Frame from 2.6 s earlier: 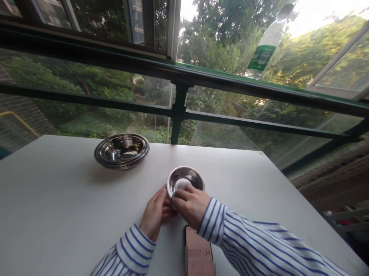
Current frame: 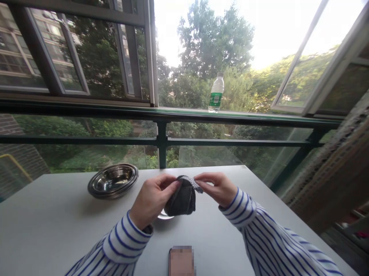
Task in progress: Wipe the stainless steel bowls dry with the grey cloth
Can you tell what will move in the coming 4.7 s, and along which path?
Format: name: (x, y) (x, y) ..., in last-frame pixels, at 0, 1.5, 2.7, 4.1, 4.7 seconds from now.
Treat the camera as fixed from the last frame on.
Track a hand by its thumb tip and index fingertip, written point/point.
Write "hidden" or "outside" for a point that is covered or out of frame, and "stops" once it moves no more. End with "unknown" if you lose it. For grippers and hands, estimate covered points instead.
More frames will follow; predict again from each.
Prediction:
grey cloth: (182, 196) (159, 212) (167, 197) (169, 205) (166, 206)
left hand: (181, 182)/(182, 182) (152, 194)/(158, 173) (138, 201)/(140, 192) (163, 200)/(166, 191) (163, 197)/(167, 194)
right hand: (194, 182)/(191, 184) (171, 173)/(172, 177) (197, 187)/(193, 177) (178, 205)/(177, 188) (171, 224)/(164, 205)

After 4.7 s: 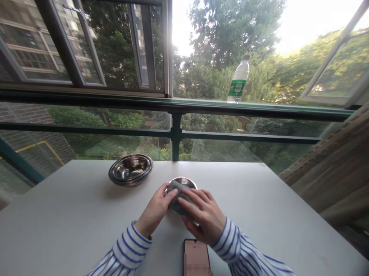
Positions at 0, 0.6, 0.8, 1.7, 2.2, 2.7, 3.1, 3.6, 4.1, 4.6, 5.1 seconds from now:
small stainless steel bowl: (182, 192) (182, 192) (182, 192) (181, 188) (181, 185) (177, 179) (182, 177) (181, 174) (181, 174) (187, 178) (190, 180)
grey cloth: (181, 198) (205, 200) (210, 198) (214, 200) (214, 200) (211, 191) (198, 180) (187, 181) (186, 185) (188, 182) (191, 182)
left hand: (178, 188)/(181, 186) (183, 194)/(183, 188) (184, 209)/(187, 201) (182, 202)/(186, 199) (181, 182)/(182, 181) (174, 169)/(175, 172) (178, 168)/(181, 169) (177, 169)/(181, 168) (178, 170)/(182, 171) (184, 172)/(187, 171) (187, 175)/(192, 172)
right hand: (186, 215)/(179, 197) (205, 192)/(205, 187) (211, 190)/(212, 185) (218, 185)/(212, 186) (218, 184)/(212, 186) (216, 176)/(210, 172) (198, 175)/(198, 163) (188, 191)/(181, 178) (188, 194)/(180, 185) (192, 192)/(184, 181) (197, 191)/(189, 179)

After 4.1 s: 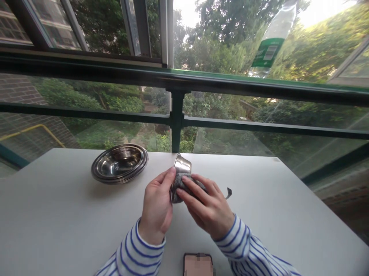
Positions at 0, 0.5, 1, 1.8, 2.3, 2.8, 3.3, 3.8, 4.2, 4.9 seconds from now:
small stainless steel bowl: (181, 175) (189, 182) (193, 185) (197, 189) (197, 190) (191, 190) (191, 186) (190, 183) (187, 182) (189, 184)
grey cloth: (187, 188) (190, 185) (194, 185) (203, 181) (205, 181) (197, 185) (195, 193) (197, 193) (196, 191) (191, 192)
left hand: (178, 170)/(183, 170) (185, 173)/(190, 170) (190, 177)/(196, 173) (194, 180)/(199, 177) (194, 180)/(200, 178) (191, 177)/(197, 175) (190, 177)/(194, 174) (185, 175)/(189, 175) stops
right hand: (190, 198)/(180, 188) (194, 197)/(185, 183) (201, 197)/(191, 182) (210, 187)/(201, 171) (212, 183)/(203, 169) (202, 194)/(194, 178) (196, 206)/(185, 192) (191, 212)/(180, 199) (190, 212)/(180, 201) (194, 205)/(184, 193)

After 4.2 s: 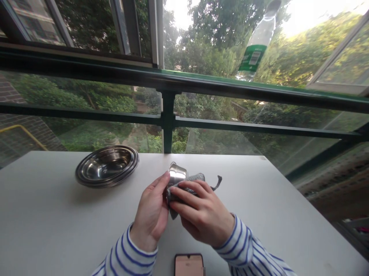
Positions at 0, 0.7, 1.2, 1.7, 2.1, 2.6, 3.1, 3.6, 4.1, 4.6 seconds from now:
small stainless steel bowl: (177, 182) (180, 185) (176, 183) (180, 183) (177, 181) (180, 185) (182, 185) (185, 191) (183, 191) (181, 181)
grey cloth: (187, 192) (181, 193) (185, 192) (179, 193) (180, 190) (186, 187) (185, 194) (191, 186) (190, 185) (188, 191)
left hand: (174, 174)/(178, 173) (176, 175)/(181, 173) (175, 174)/(179, 173) (176, 174)/(181, 172) (173, 172)/(177, 170) (176, 174)/(181, 172) (180, 175)/(185, 172) (186, 180)/(192, 176) (183, 179)/(188, 174) (177, 175)/(182, 174)
right hand: (180, 212)/(171, 203) (184, 206)/(174, 194) (182, 207)/(172, 200) (183, 202)/(174, 192) (187, 198)/(178, 189) (189, 196)/(182, 180) (188, 204)/(178, 190) (196, 194)/(188, 179) (194, 197)/(185, 179) (185, 208)/(174, 197)

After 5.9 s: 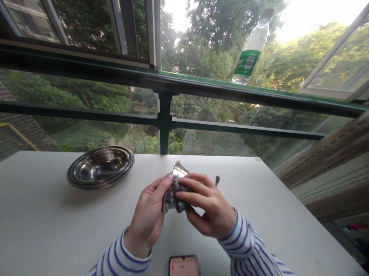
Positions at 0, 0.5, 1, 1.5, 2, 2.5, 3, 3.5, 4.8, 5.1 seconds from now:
small stainless steel bowl: (176, 185) (178, 186) (182, 190) (181, 187) (181, 186) (181, 187) (186, 189) (184, 191) (181, 186) (180, 185)
grey cloth: (183, 192) (184, 190) (188, 189) (185, 193) (184, 192) (186, 188) (192, 181) (192, 183) (184, 193) (183, 194)
left hand: (175, 176)/(181, 174) (177, 178)/(182, 174) (183, 181)/(190, 176) (180, 180)/(187, 174) (180, 180)/(186, 173) (181, 180)/(188, 175) (185, 184)/(192, 178) (185, 183)/(192, 178) (179, 179)/(186, 174) (177, 178)/(184, 175)
right hand: (190, 204)/(178, 191) (191, 200)/(180, 186) (194, 200)/(182, 185) (191, 202)/(179, 188) (190, 200)/(178, 184) (192, 197)/(183, 180) (197, 189)/(189, 174) (197, 192)/(188, 176) (187, 204)/(176, 189) (185, 205)/(174, 191)

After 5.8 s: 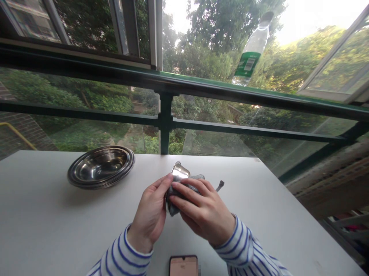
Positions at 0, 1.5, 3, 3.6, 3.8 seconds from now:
grey cloth: (184, 193) (186, 192) (186, 185) (181, 186) (181, 187)
left hand: (175, 175)/(181, 173) (181, 180)/(188, 175) (176, 176)/(183, 173) stops
right hand: (182, 206)/(172, 196) (191, 201)/(180, 185) (191, 192)/(185, 178) (188, 195)/(181, 187) (189, 195)/(183, 185)

